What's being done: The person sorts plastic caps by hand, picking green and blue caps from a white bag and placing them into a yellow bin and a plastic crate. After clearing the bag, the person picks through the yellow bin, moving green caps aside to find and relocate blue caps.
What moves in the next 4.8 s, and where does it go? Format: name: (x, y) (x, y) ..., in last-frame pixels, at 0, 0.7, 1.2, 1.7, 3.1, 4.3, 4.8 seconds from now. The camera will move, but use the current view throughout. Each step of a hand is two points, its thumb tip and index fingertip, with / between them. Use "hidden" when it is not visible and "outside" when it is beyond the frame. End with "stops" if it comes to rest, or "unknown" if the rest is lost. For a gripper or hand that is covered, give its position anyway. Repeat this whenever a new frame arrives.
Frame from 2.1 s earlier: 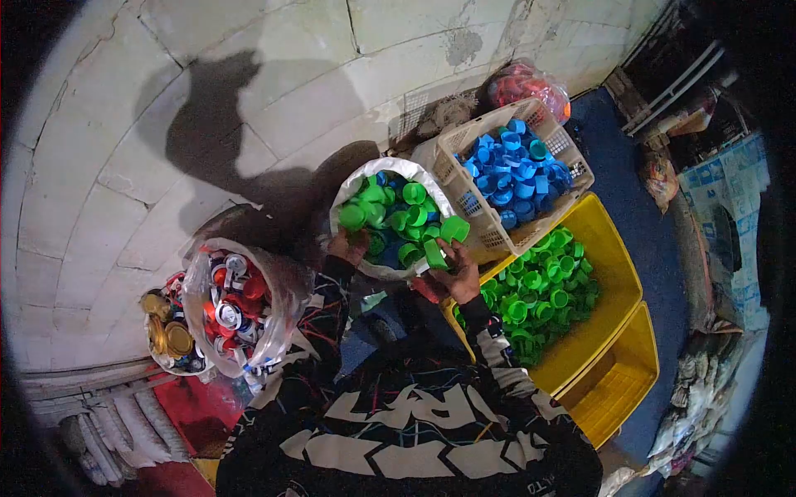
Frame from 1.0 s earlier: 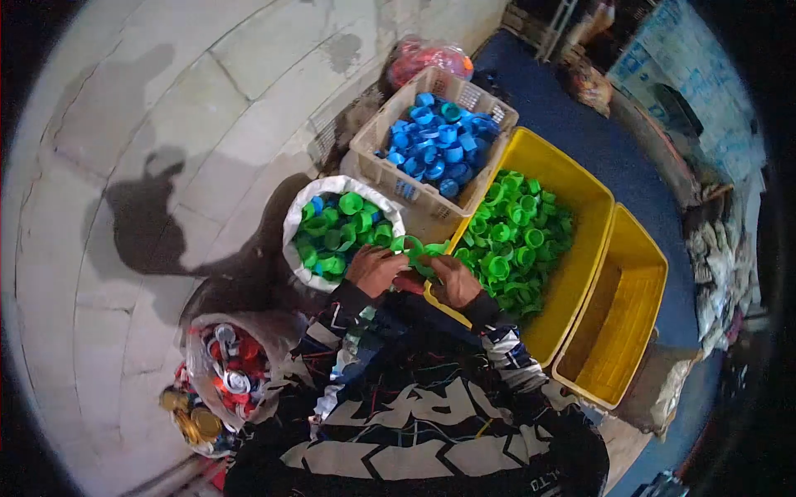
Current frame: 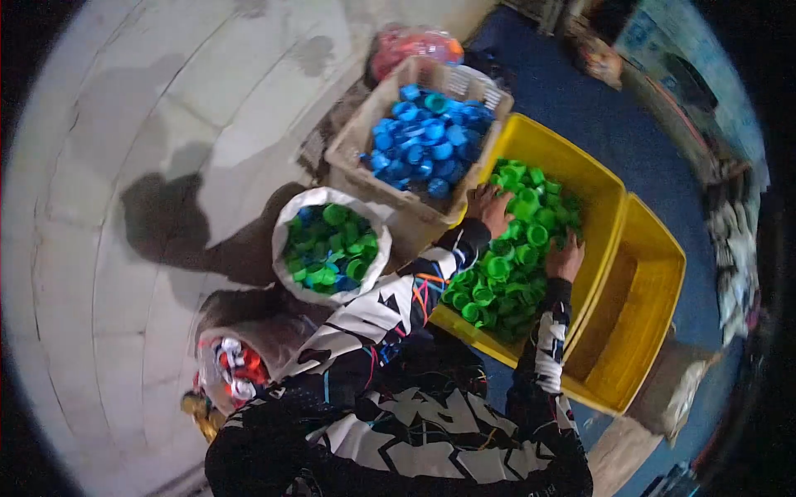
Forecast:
left hand: (507, 220)/(508, 196) (282, 234)/(271, 229) (286, 219)/(292, 221) (286, 210)/(282, 209) (268, 253)/(263, 261) (283, 270)/(286, 277) (300, 276)/(295, 280)
right hand: (553, 244)/(567, 230) (380, 227)/(381, 214) (359, 205)/(359, 196) (342, 203)/(347, 198) (363, 231)/(373, 236) (382, 254)/(391, 251) (387, 241)/(389, 246)

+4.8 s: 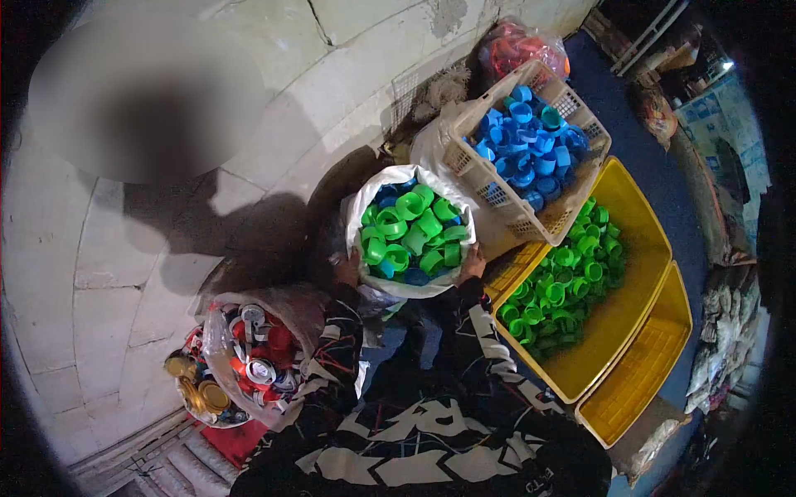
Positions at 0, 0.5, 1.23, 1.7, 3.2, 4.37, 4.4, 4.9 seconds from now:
handful of darker blue caps: hidden hidden (370, 217) hidden (366, 210) (408, 290) (408, 289) (424, 290)
handful of light blue caps: hidden hidden hidden hidden (448, 263) (429, 256) (431, 257) (463, 264)
left hand: (356, 251)/(345, 252) (384, 203)/(384, 192) (378, 212)/(369, 206) (381, 208)/(378, 201) (360, 202)/(360, 200) (411, 316)/(407, 310) (410, 315)/(405, 308) (426, 316)/(427, 302)
right hand: (475, 240)/(469, 244) (457, 234)/(460, 219) (455, 233)/(449, 218) (454, 231)/(451, 220) (462, 264)/(458, 270) (410, 308)/(419, 265) (411, 309)/(419, 266) (433, 310)/(444, 272)

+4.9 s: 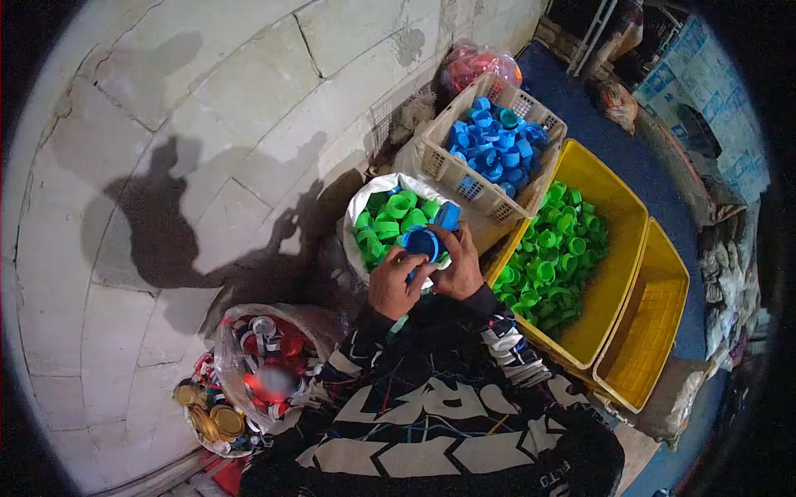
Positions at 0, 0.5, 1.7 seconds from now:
handful of darker blue caps: (420, 245) (424, 245) (447, 234)
handful of light blue caps: (448, 217) (456, 221) (515, 242)
left hand: (426, 268)/(424, 254) (431, 263)/(411, 251) (435, 215)/(445, 222)
right hand: (431, 265)/(433, 226) (434, 266)/(439, 228) (524, 272)/(518, 240)

